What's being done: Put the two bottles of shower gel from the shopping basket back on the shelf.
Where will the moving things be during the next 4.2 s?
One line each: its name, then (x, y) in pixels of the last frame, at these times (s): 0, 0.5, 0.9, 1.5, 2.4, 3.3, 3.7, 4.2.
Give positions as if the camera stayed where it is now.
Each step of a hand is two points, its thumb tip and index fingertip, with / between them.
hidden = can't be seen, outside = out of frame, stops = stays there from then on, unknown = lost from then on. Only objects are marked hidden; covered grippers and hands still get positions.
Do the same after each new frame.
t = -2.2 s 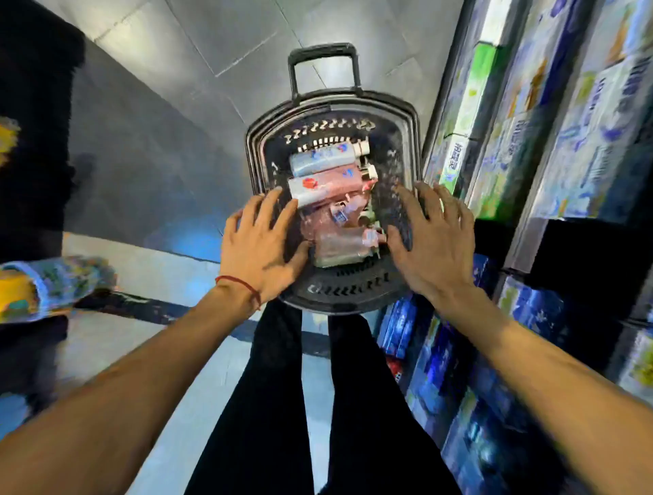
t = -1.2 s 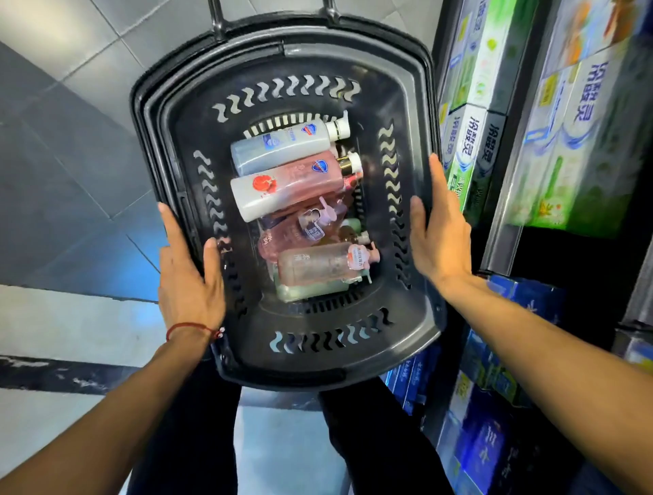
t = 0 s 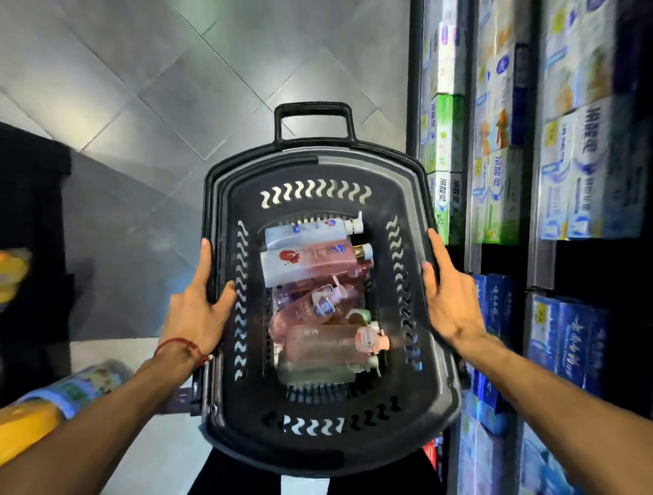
black shopping basket: (326, 301) (222, 189) outside outside outside outside outside outside
left hand: (231, 280)/(203, 236) (29, 127)/outside outside outside unknown
right hand: (427, 263)/(434, 227) (408, 121)/(434, 57) outside outside outside outside outside outside

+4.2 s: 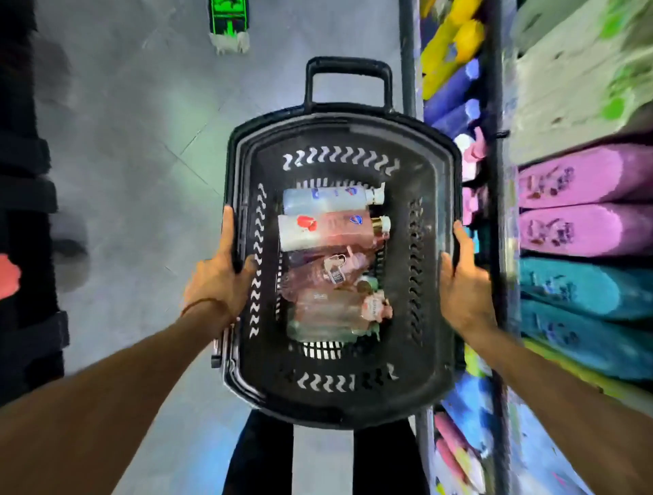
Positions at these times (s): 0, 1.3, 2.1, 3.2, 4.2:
black shopping basket: (342, 265) (350, 244) stops
left hand: (253, 258)/(224, 206) (262, 320)/(245, 264) outside unknown
right hand: (450, 254)/(461, 224) (385, 302)/(410, 271) outside unknown

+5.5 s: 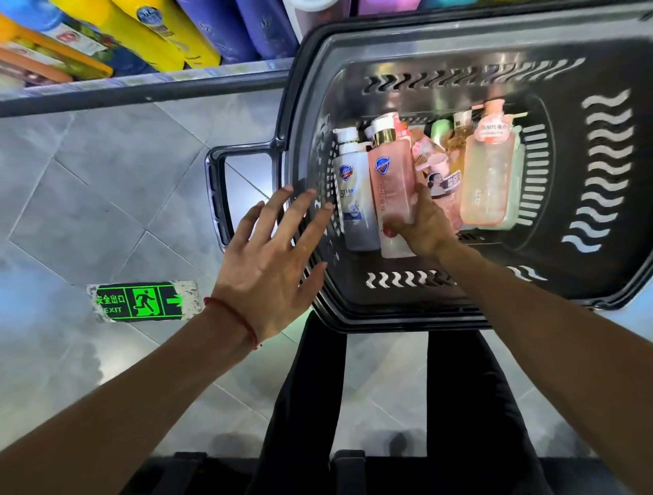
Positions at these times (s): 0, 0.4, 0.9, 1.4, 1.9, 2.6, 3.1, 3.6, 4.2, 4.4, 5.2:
white and blue Safeguard pump bottle: (355, 194) (355, 194) (359, 184) (359, 193) (425, 215) hidden hidden hidden hidden hidden hidden
pink Safeguard bottle with gold collar: (394, 190) (423, 199) (475, 188) (465, 196) (549, 194) hidden hidden hidden hidden hidden hidden
left hand: (318, 257)/(316, 203) (355, 266)/(346, 209) (387, 216)/(357, 195) (385, 213)/(354, 214) (456, 246)/(403, 229) unknown
right hand: (385, 218)/(415, 183) (422, 220)/(442, 201) (464, 210)/(492, 185) (456, 214)/(480, 193) (547, 221)/(568, 195) unknown

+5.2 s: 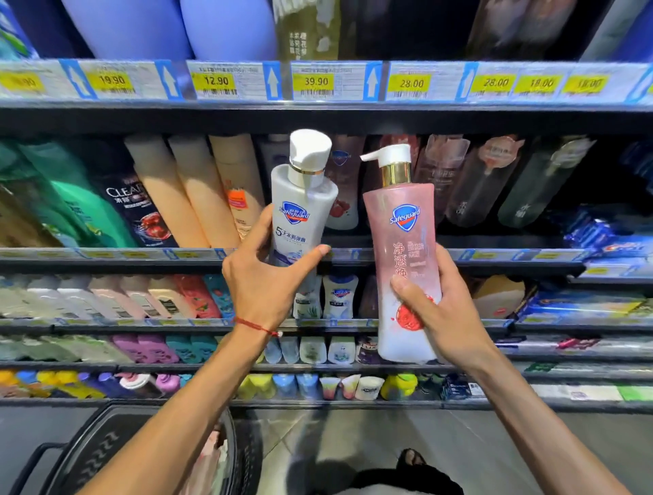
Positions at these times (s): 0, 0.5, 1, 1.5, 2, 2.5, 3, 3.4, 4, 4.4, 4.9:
white and blue Safeguard pump bottle: (298, 219) (312, 188) (324, 187) (293, 193) (288, 193) (277, 199) (279, 197) (288, 196) stops
pink Safeguard bottle with gold collar: (406, 263) (424, 248) (423, 270) (424, 267) (419, 262) (416, 248) (414, 265) (404, 280) (404, 239) (426, 218) (424, 201)
left hand: (324, 243)/(281, 204) (333, 220)/(291, 181) (333, 225)/(302, 178) (324, 213)/(288, 204) (318, 210)/(271, 199) (313, 210)/(266, 201) (312, 211)/(265, 201) (297, 266)/(277, 239) (285, 275)/(277, 249) stops
right hand: (395, 280)/(406, 241) (418, 266)/(425, 233) (411, 287)/(427, 250) (409, 282)/(428, 252) (407, 273)/(422, 244) (413, 262)/(419, 227) (406, 287)/(414, 248) (382, 308)/(403, 272) (373, 270)/(401, 243) (392, 231)/(414, 222) (391, 217)/(413, 208)

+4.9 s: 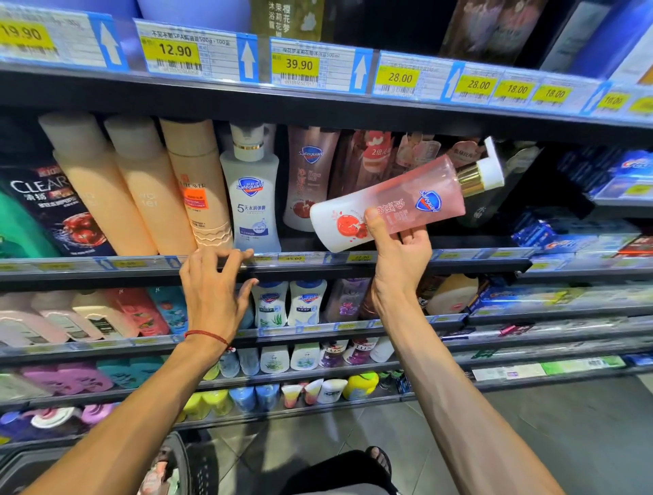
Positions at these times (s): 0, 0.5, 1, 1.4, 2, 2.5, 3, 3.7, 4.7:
pink Safeguard bottle with gold collar: (398, 202) (372, 208) (343, 195) (324, 193) (312, 195) (312, 193) (312, 193) (312, 193) hidden
left hand: (249, 278)/(241, 252) (248, 275)/(239, 252) (248, 276)/(241, 251) (248, 277)/(241, 251) (249, 277)/(239, 252) (254, 291)/(242, 253) (274, 408)/(250, 349) outside outside
right hand: (368, 218)/(388, 209) (347, 219)/(364, 215) (322, 223)/(342, 203) (317, 225)/(334, 216) (306, 226)/(325, 219) (326, 257)/(341, 220) (335, 377)/(336, 319) outside outside

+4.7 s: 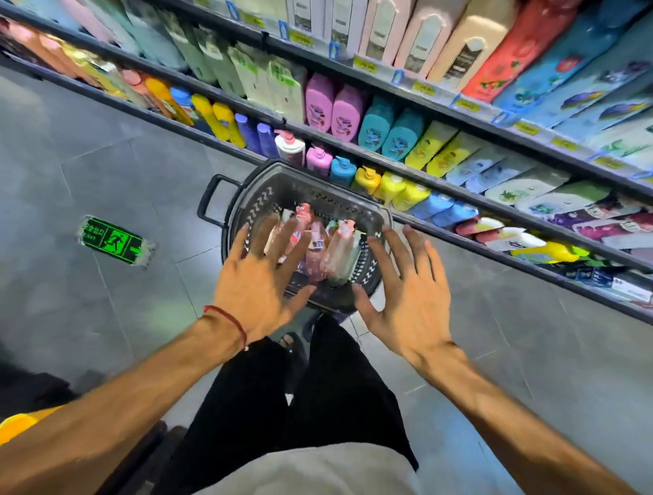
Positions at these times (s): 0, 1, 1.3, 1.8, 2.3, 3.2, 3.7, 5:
clear pale pink bottle with round tag: (339, 250) (339, 250) (338, 247) (340, 252) (340, 256) (337, 254) (339, 253) (351, 259)
pink bottle with peach picture and red tag: (298, 233) (298, 233) (298, 233) (298, 233) (298, 233) (300, 229) (300, 231) (310, 224)
left hand: (309, 279)/(297, 231) (286, 247)/(289, 226) (289, 248)/(291, 228) (291, 240)/(290, 221) (291, 244)/(290, 227) (304, 248)/(289, 243) (305, 249)/(289, 246) (294, 267)/(308, 242)
right hand: (360, 278)/(378, 236) (318, 251)/(339, 243) (326, 247)/(349, 249) (329, 253)/(352, 254) (327, 253)/(342, 258) (326, 252)/(336, 251) (329, 250)/(339, 250) (342, 265)/(351, 258)

